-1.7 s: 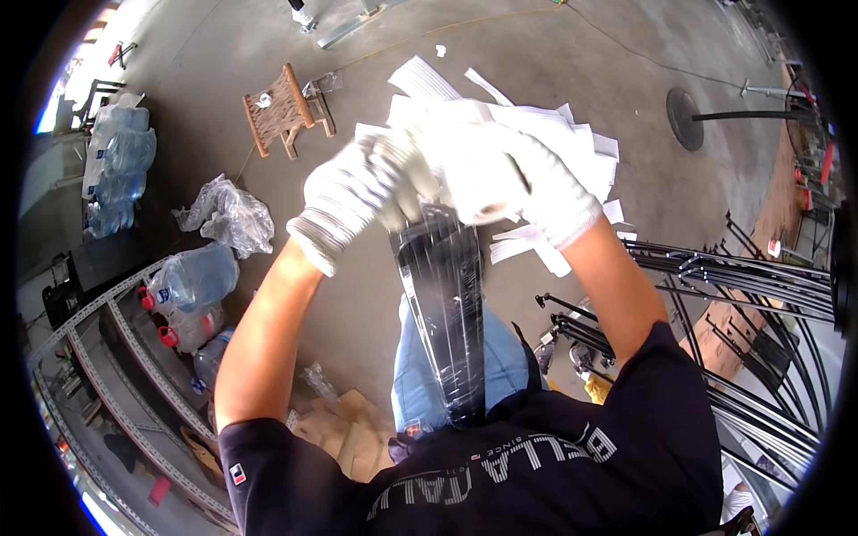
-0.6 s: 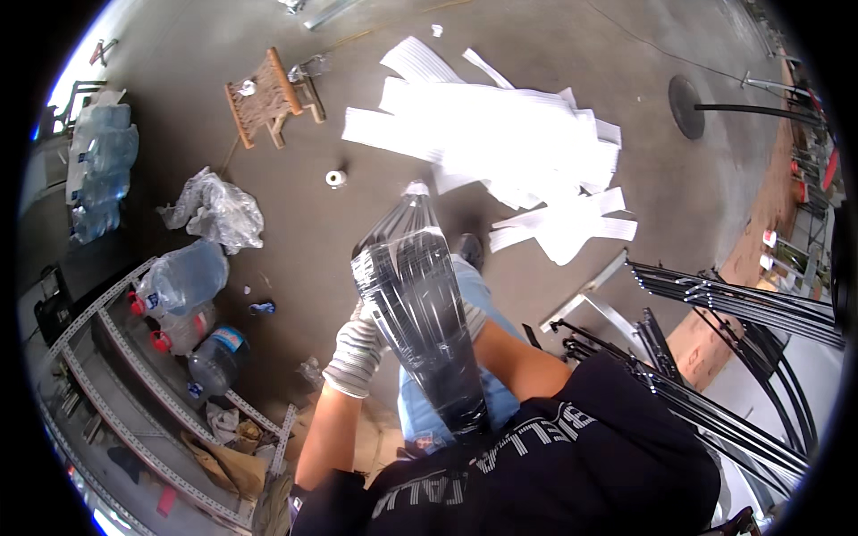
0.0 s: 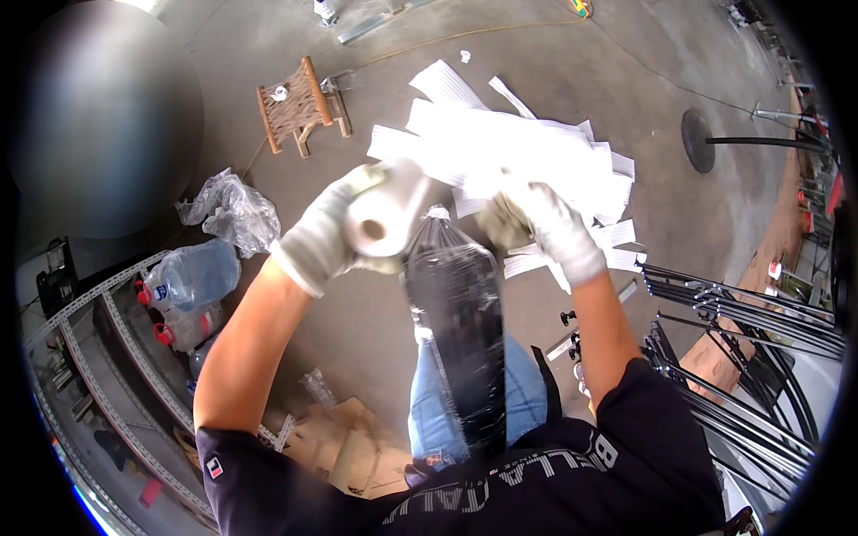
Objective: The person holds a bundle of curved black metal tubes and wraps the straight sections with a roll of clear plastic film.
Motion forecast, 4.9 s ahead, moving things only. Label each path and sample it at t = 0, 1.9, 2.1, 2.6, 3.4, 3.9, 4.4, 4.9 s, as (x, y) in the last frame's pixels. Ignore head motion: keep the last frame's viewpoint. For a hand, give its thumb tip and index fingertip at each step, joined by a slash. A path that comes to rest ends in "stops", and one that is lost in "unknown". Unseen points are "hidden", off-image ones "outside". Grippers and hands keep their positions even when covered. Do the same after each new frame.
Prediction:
roll of clear plastic film: (385, 210) (512, 200) (524, 254) (457, 255) (343, 258) (347, 143) (368, 245) (391, 328)
bundle of curved black tubes: (460, 328) (460, 328) (460, 328) (421, 339) (425, 337) (449, 338) (494, 320) (504, 320)
left hand: (382, 163)/(397, 194) (413, 156)/(433, 195) (420, 234)/(417, 229) (395, 330)/(404, 314) (336, 260)/(336, 252) (319, 140)/(350, 128) (352, 243)/(367, 237) (369, 326)/(412, 300)
right hand: (477, 202)/(476, 226) (516, 171)/(504, 175) (516, 249)/(505, 252) (436, 283)/(413, 282) (426, 284)/(387, 246) (438, 284)/(416, 245) (414, 256)/(414, 263) (622, 323)/(577, 313)

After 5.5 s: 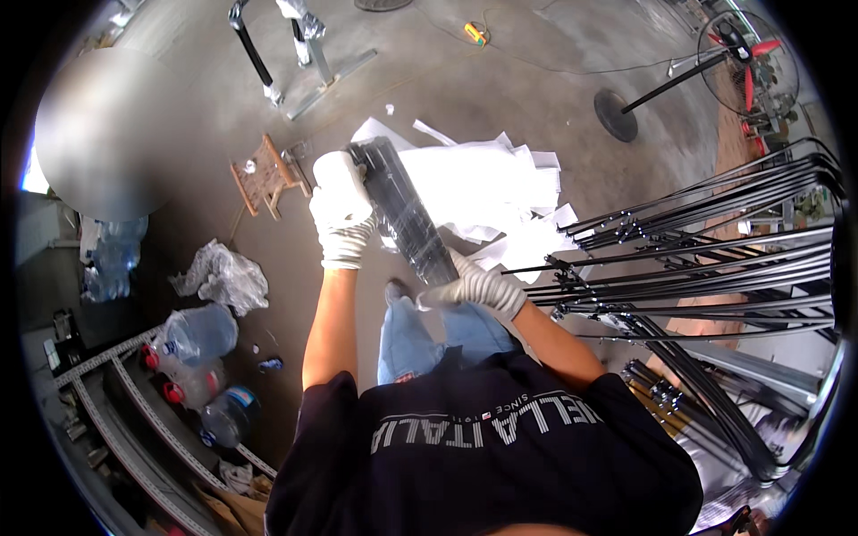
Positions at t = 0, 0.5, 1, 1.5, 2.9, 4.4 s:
roll of clear plastic film: (341, 185) (325, 208) (267, 226) (97, 316) (61, 168) outside
bundle of curved black tubes: (402, 214) (383, 218) (329, 224) (151, 259) (85, 153) (219, 6)
left hand: (357, 186)/(356, 181) (347, 206)/(327, 192) (291, 232)/(271, 204) (114, 314)/(87, 314) (61, 169)/(55, 168) outside
right hand: (425, 290)/(421, 265) (396, 261)/(398, 260) (353, 262)/(365, 257) (202, 288)/(183, 265) (77, 179)/(86, 173) (211, 19)/(216, 25)

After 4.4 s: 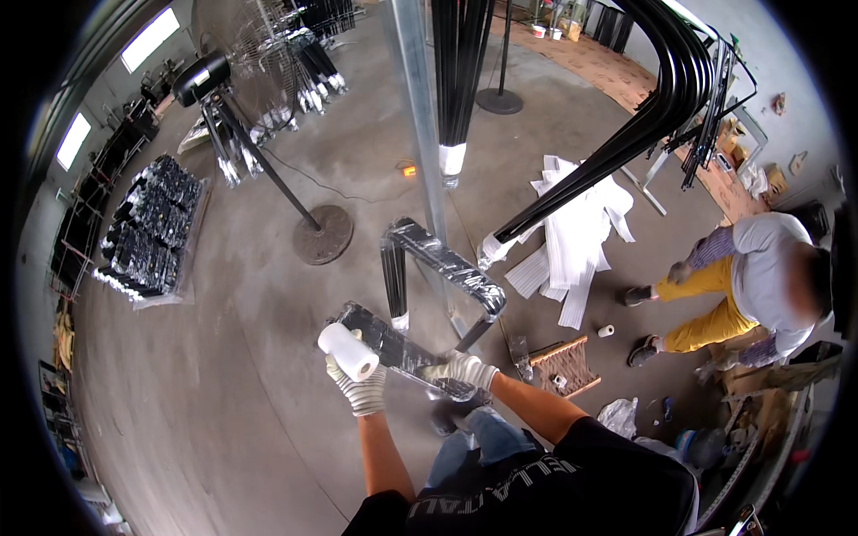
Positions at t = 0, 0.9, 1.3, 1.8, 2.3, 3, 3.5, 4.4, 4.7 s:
roll of clear plastic film: (349, 351) (391, 277) (388, 280) (356, 283) (450, 16) outside hidden hidden hidden
bundle of curved black tubes: (405, 355) (445, 276) (440, 280) (434, 276) stops
bundle of curved black tubes: (643, 33) (643, 33) (643, 33) (643, 33) (581, 1) outside outside outside outside
left hand: (323, 356)/(346, 334) (370, 273)/(394, 259) (365, 279)/(395, 265) (334, 280)/(375, 266) (364, 2)/outside unknown
right hand: (422, 374)/(423, 374) (492, 318)/(495, 303) (473, 287)/(492, 267) (577, 215)/(613, 178) (589, 171)/(585, 159) (630, 137)/(611, 164) outside/(526, 12) unknown

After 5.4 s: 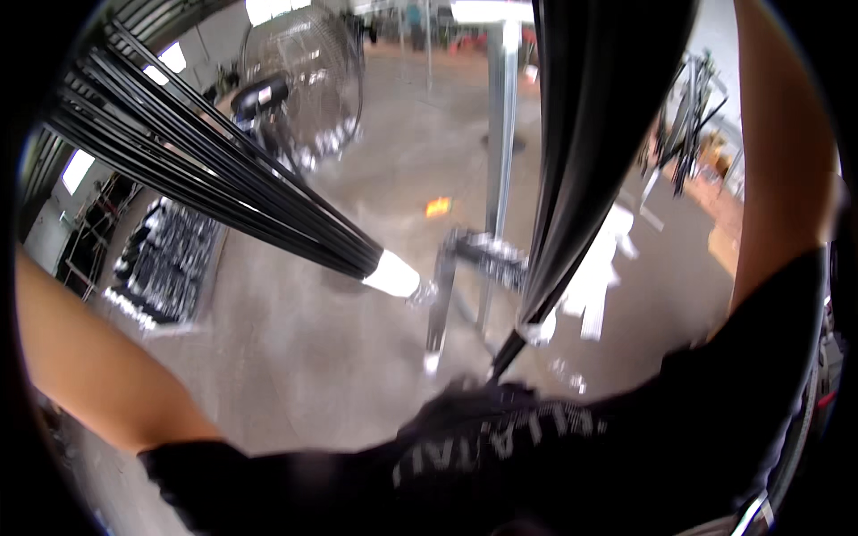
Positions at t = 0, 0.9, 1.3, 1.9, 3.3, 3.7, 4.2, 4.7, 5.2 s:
roll of clear plastic film: hidden (281, 529) (393, 470) (465, 489) (388, 427) (392, 421) (405, 415) (398, 403) (428, 388)
bundle of curved black tubes: (576, 80) (310, 480) (370, 421) (460, 441) (386, 369) (392, 369) (403, 367) (412, 352) (412, 352)
left hand: (108, 99)/(88, 96) outside/(278, 479) (379, 470)/(387, 456) (460, 493)/(461, 475) (364, 424)/(391, 406) (370, 415)/(392, 403) (385, 406)/(406, 395) (386, 411)/(396, 383) (421, 415)/(404, 385)
right hand: outside (326, 461)/(358, 433) (428, 441)/(440, 441) (474, 428)/(455, 445) (394, 369)/(376, 379) (403, 381)/(377, 379) (414, 373)/(390, 372) (426, 399)/(407, 390) (449, 401)/(420, 353)

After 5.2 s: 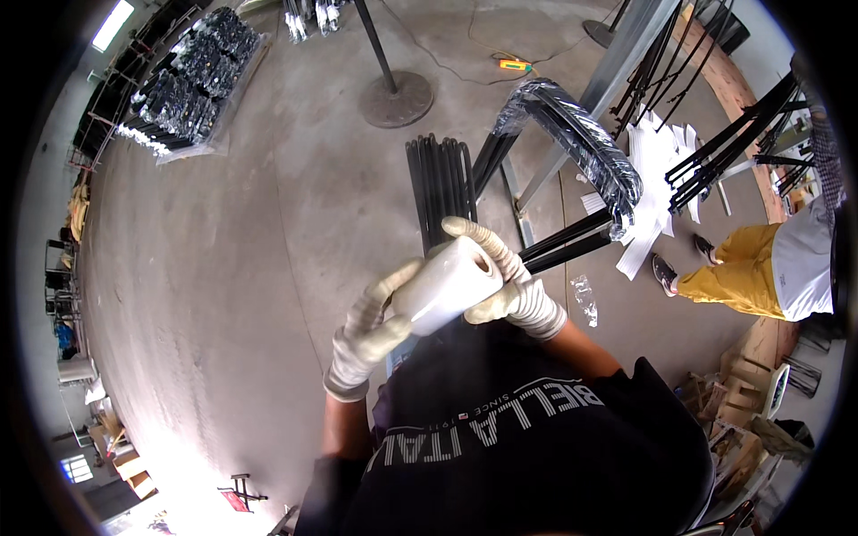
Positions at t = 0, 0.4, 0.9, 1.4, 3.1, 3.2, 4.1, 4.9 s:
roll of clear plastic film: (446, 285) (445, 279) (421, 284) (473, 273) (495, 317) (495, 322) (465, 376) (440, 371)
bundle of curved black tubes: (442, 201) (442, 201) (442, 201) (442, 201) (418, 240) (420, 241) (420, 252) (400, 262)
left hand: (423, 324)/(411, 269) (405, 284)/(406, 278) (398, 271)/(394, 262) (387, 220)/(400, 235) (403, 322)/(406, 321) (403, 331)/(405, 330) (427, 365)/(426, 361) (448, 385)/(413, 351)
right hand: (471, 319)/(452, 224) (458, 313)/(442, 230) (432, 313)/(427, 234) (498, 260)/(452, 252) (511, 315)/(484, 294) (512, 322)/(485, 299) (452, 401)/(462, 352) (444, 335)/(401, 336)

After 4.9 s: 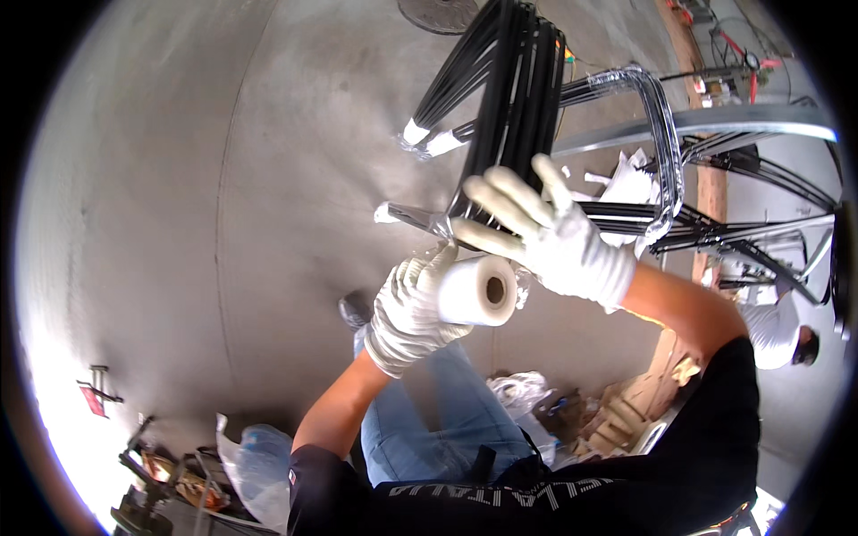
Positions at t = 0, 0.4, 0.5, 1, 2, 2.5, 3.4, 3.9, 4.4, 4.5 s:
roll of clear plastic film: (476, 291) (489, 299) (465, 306) (413, 134) (399, 93) (394, 82) (436, 144) (333, 244) (330, 190) (330, 195)
bundle of curved black tubes: (513, 114) (510, 104) (515, 102) (528, 101) (483, 93) (500, 85) (453, 64) (455, 67) (460, 60) (468, 61)
left hand: (467, 315)/(453, 247) (489, 322)/(436, 267) (493, 324)/(415, 283) (450, 174)/(395, 115) (411, 120)/(380, 69) (468, 138)/(440, 68) (421, 140)/(373, 66) (439, 136)/(377, 63) (344, 117)/(358, 87) (337, 163)/(358, 95)
right hand: (501, 241)/(460, 216) (474, 241)/(459, 229) (480, 239)/(467, 225) (500, 243)/(470, 224) (429, 123)/(412, 114) (408, 100)/(400, 105) (465, 154)/(421, 117) (344, 297)/(322, 202) (295, 241)/(321, 152) (300, 246)/(329, 150)

